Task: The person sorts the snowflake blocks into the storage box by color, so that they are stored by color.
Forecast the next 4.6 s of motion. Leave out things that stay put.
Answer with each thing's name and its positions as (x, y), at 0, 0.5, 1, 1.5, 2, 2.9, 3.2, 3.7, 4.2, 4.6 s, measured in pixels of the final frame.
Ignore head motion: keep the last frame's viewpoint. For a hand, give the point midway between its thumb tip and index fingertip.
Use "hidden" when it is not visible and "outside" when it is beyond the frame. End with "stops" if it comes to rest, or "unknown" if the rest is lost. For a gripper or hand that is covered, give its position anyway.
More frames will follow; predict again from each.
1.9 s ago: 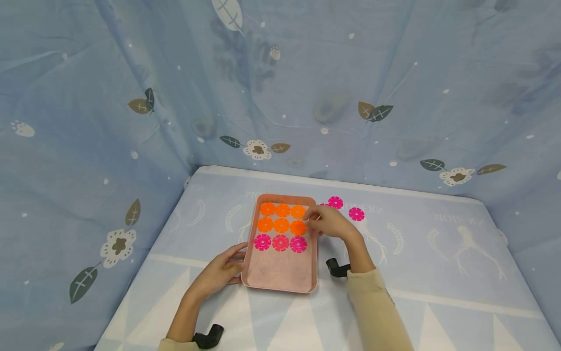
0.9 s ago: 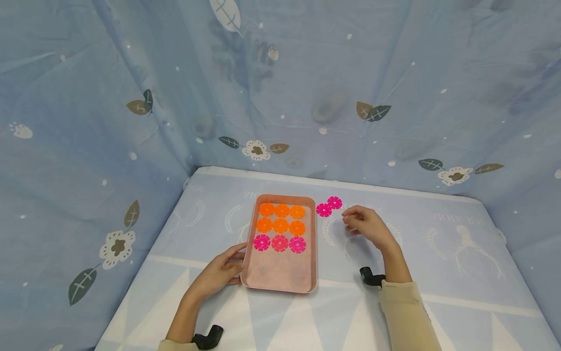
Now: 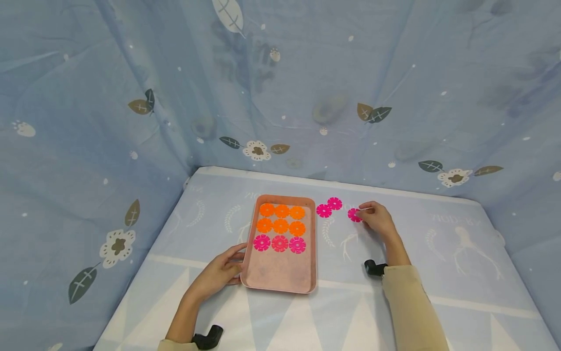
pink snowflake block: (355, 214) (355, 213) (356, 214) (356, 216) (343, 214) (290, 221) (268, 230) (259, 256) (259, 261) (259, 261)
right hand: (357, 211) (355, 213) (358, 213) (360, 211) (347, 210) (291, 215) (269, 223) (258, 246) (260, 248) (276, 232)

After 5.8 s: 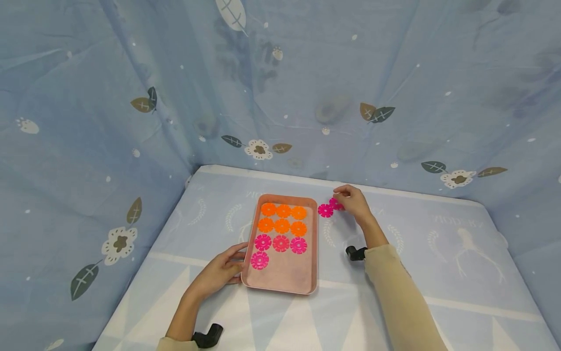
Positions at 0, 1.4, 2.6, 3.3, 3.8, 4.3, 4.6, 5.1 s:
pink snowflake block: (336, 204) (337, 201) (328, 203) (290, 216) (275, 239) (277, 260) stops
right hand: (334, 194) (338, 202) (333, 199) (291, 209) (272, 231) (272, 250) (276, 247) (295, 226)

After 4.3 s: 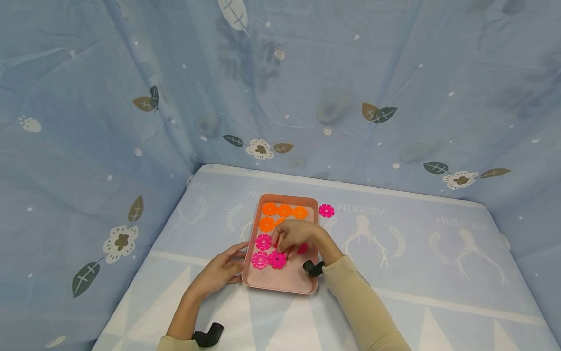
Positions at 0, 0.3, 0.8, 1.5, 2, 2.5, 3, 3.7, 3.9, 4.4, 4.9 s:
right hand: (273, 249) (277, 246) (295, 226) (323, 212) (329, 203) (327, 206) (325, 209) (330, 208) (331, 208) (331, 205) (319, 204)

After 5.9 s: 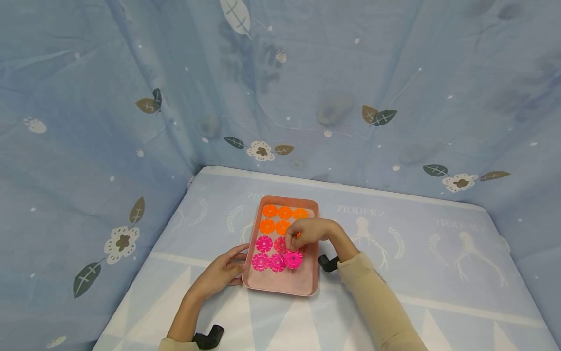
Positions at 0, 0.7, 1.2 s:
pink snowflake block: (294, 258) (301, 272) (301, 272)
right hand: (289, 249) (294, 246) (302, 234)

